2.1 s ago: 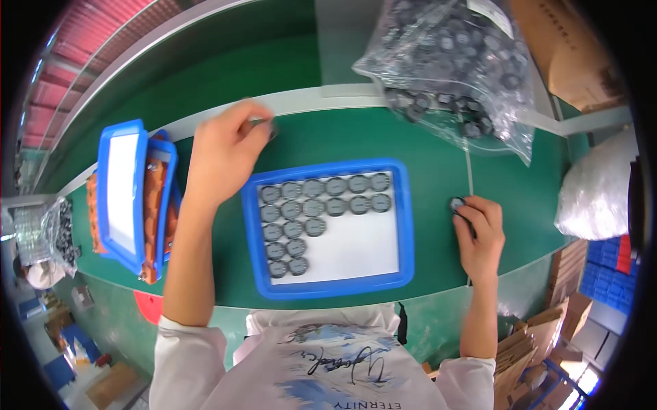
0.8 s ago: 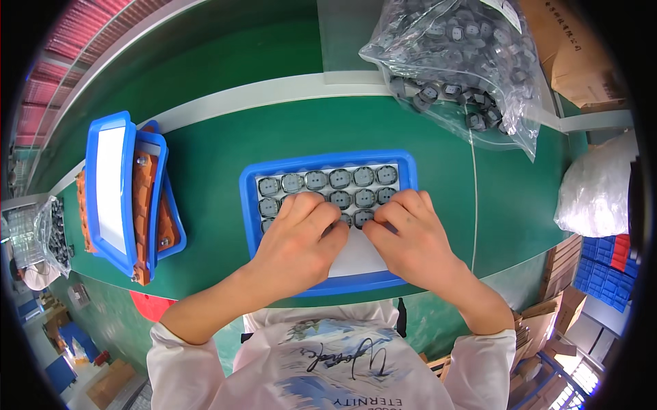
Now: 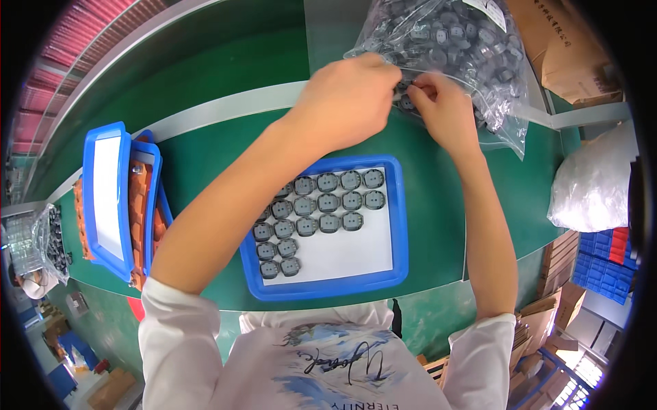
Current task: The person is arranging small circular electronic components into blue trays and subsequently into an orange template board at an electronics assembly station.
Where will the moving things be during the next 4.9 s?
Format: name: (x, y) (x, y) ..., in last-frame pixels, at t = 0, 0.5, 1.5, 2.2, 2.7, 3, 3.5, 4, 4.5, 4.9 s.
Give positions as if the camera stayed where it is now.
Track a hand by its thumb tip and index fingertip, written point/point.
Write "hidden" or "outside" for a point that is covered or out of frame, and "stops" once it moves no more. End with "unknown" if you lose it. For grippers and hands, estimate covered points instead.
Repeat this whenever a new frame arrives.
round gray component: hidden (446, 205) (375, 220) stops
round gray component: hidden (229, 225) (221, 217) (315, 246) stops
round gray component: hidden hidden hidden hidden (436, 96) (452, 187) (398, 233) (336, 244) stops
left hand: (379, 95)/(384, 86) (230, 227)/(221, 215) (218, 231)/(219, 226) (308, 267)/(312, 255) (295, 265)/(295, 255) (266, 277)/(250, 245) (290, 279)/(293, 242) (289, 283)/(296, 257) (289, 287)/(293, 261) (298, 280)/(301, 265)
right hand: (412, 90)/(417, 83) (451, 212)/(451, 204) (391, 240)/(383, 231) (446, 119)/(446, 111) (438, 111)/(441, 103) (456, 192)/(458, 180) (406, 244)/(410, 238) (357, 261)/(347, 252) (335, 259)/(323, 251) (340, 192)/(336, 176)

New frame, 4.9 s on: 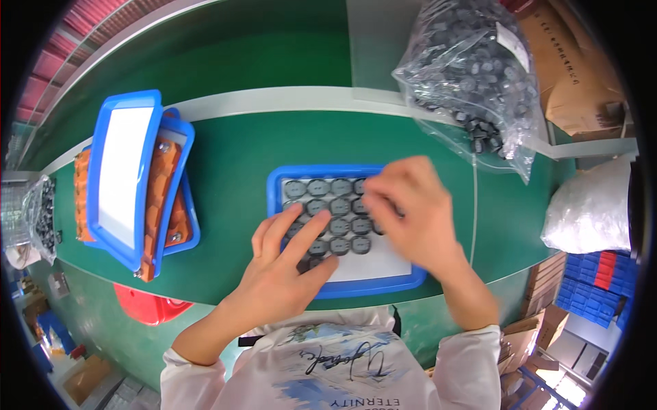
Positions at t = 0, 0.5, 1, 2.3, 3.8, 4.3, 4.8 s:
round gray component: hidden hidden (465, 191) (464, 223) (362, 263) stops
round gray component: hidden hidden hidden (233, 237) (340, 263) stops
round gray component: hidden hidden hidden (466, 175) (466, 175) (466, 175) (460, 199)
left hand: (318, 280)/(326, 265) (424, 114)/(432, 91) (441, 163)/(447, 155) (238, 243)/(237, 235) (334, 276)/(321, 275) (339, 271)/(336, 264) (430, 157)/(431, 151)
right hand: (375, 197)/(375, 182) (429, 111)/(434, 96) (471, 191)/(477, 189) (465, 232)/(468, 227) (375, 280)/(373, 275) (408, 246)/(413, 241) (456, 206)/(462, 196)

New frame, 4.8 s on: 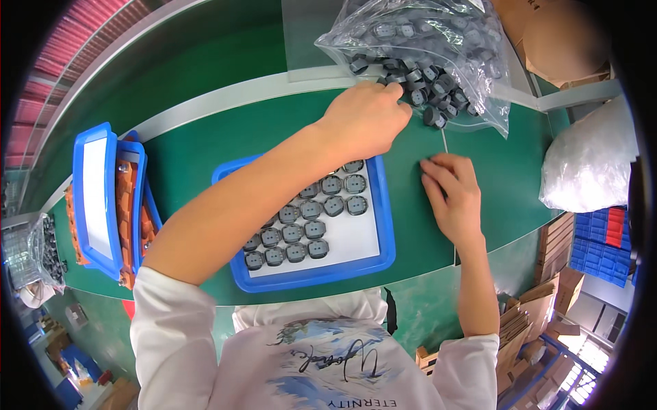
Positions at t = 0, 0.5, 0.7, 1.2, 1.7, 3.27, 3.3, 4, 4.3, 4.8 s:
round gray component: (426, 166) (407, 206) (372, 236) hidden hidden (364, 225) (364, 224) (356, 223) stops
round gray component: hidden hidden hidden (206, 248) (211, 251) (341, 224) (341, 224) (324, 224) (336, 225) (336, 225)
round gray component: hidden hidden hidden hidden hidden (432, 117) (432, 117) (432, 117) (432, 117) (428, 137)
left hand: (386, 127)/(387, 119) (385, 136)/(378, 133) (340, 228)/(335, 216) (211, 258)/(201, 260) (220, 261)/(206, 260) (333, 242)/(334, 234) (332, 243)/(334, 235) (331, 239)/(338, 228) (381, 99)/(385, 83) (364, 80)/(369, 77)
right hand: (427, 175)/(431, 163) (414, 222)/(419, 214) (387, 250)/(385, 245) (353, 220)/(350, 217) (356, 222)/(352, 211) (377, 241)/(377, 235) (377, 240)/(377, 234) (367, 240)/(367, 229) (438, 135)/(445, 124) (421, 134)/(426, 130)

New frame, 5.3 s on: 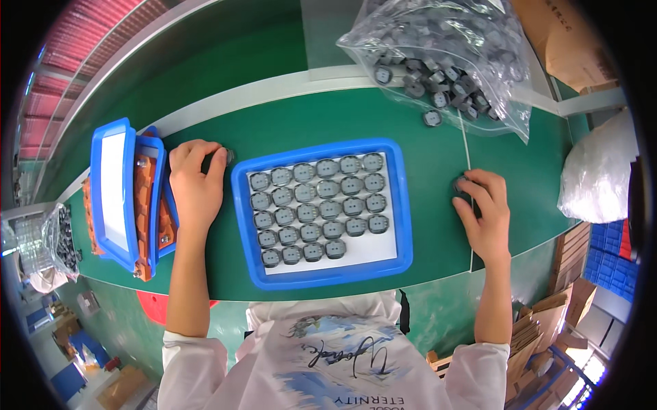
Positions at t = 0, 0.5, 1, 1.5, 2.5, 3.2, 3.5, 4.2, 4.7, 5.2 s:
blue tray with white liner: (323, 213) (323, 213) (323, 213) (323, 213) (187, 25) (160, 55) stops
blue tray with white liner: (114, 191) (114, 191) (114, 191) (114, 191) (114, 191) (122, 196) (208, 174) (338, 227) stops
round gray component: (462, 186) (431, 229) (379, 243) (377, 243) (256, 24) hidden hidden hidden hidden hidden
round gray component: (227, 156) (221, 153) (361, 246) (356, 246) (234, 32) hidden hidden hidden hidden hidden
handful of round gray components: hidden hidden hidden hidden hidden hidden hidden hidden (430, 119) (338, 209)
round gray component: hidden hidden hidden hidden hidden hidden hidden hidden (320, 155) (288, 218)
round gray component: hidden hidden hidden hidden hidden hidden hidden hidden (336, 148) (302, 207)
left hand: (218, 152)/(214, 144) (222, 172)/(220, 165) (350, 268)/(357, 261) (336, 267)/(342, 254) (113, 24)/(137, 36) (45, 125)/(61, 116) (125, 277)/(106, 238) (396, 107)/(407, 76) (320, 167)/(326, 149) (287, 225)/(280, 213)
right hand: (459, 201)/(463, 185) (434, 241)/(439, 237) (392, 261)/(393, 256) (389, 261)/(386, 252) outside (127, 128)/(135, 113) (300, 108)/(293, 81) (411, 99)/(432, 61) (412, 130)/(419, 112) (329, 238)/(318, 205)

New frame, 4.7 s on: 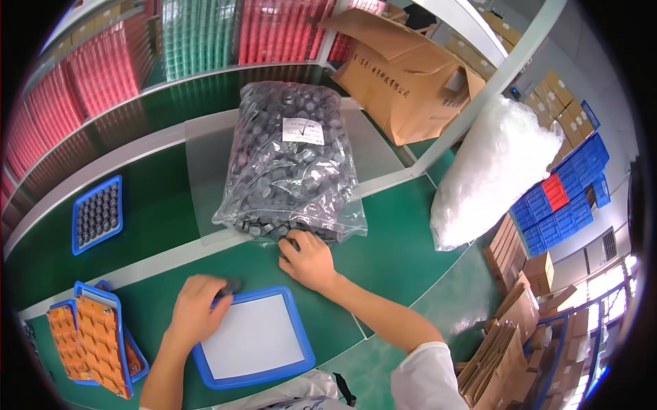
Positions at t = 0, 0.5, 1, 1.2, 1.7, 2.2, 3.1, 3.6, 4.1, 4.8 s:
handful of round gray components: (295, 242) (247, 328) (263, 303) (269, 300) (269, 300) (264, 309) (255, 327) (237, 322) stops
round gray component: (223, 294) (213, 341) (207, 331) (206, 330) (205, 328) (206, 326) (197, 326) stops
round gray component: (233, 286) (219, 332) (219, 326) (215, 323) stops
round gray component: hidden hidden hidden hidden hidden hidden hidden (231, 347) (210, 345) (204, 338)
round gray component: hidden hidden hidden hidden hidden hidden hidden hidden (233, 346) (215, 335)
left hand: (225, 302)/(225, 290) (216, 346)/(209, 339) (212, 342)/(204, 333) (210, 337)/(202, 328) (207, 337)/(202, 330) (208, 337)/(202, 329) (244, 335)/(241, 327) (228, 361)/(231, 349) (214, 358)/(209, 348) (210, 351)/(208, 340)
right hand: (284, 255)/(282, 242) (249, 348)/(232, 328) (232, 334)/(215, 323) (231, 329)/(215, 320) (231, 332)/(225, 327) (232, 325)/(225, 322) (270, 330)/(261, 317) (269, 343)/(250, 339) (245, 355)/(236, 347) (257, 328)/(249, 317)

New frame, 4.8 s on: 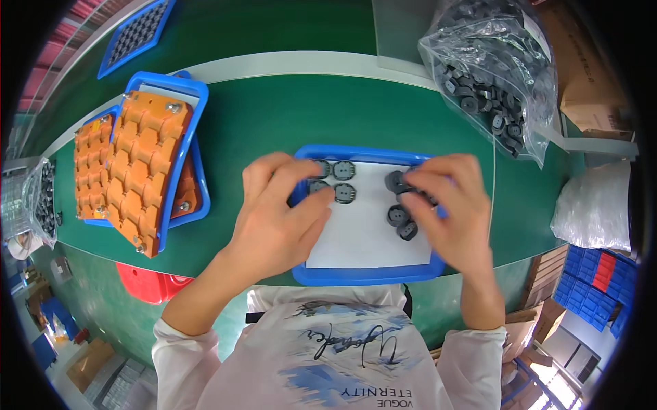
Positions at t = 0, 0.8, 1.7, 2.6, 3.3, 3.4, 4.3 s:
round gray component: hidden (347, 229) hidden (319, 209) stops
round gray component: hidden (392, 235) (343, 211) stops
round gray component: hidden hidden hidden (328, 247) (319, 234) (320, 234) hidden
round gray component: hidden hidden hidden (390, 229) (355, 232) (347, 235) (347, 235)
left hand: (318, 211)/(330, 194) (333, 248)/(347, 236) (322, 230)/(335, 211) (321, 266)/(323, 256) (309, 251)/(317, 241) (309, 248)/(317, 239) (351, 257)/(367, 242)
right hand: (407, 205)/(411, 187) (396, 248)/(396, 231) (393, 220)/(390, 203) (400, 243)/(385, 231) (373, 264)/(365, 248) (381, 265)/(372, 250) (390, 257)/(386, 247)

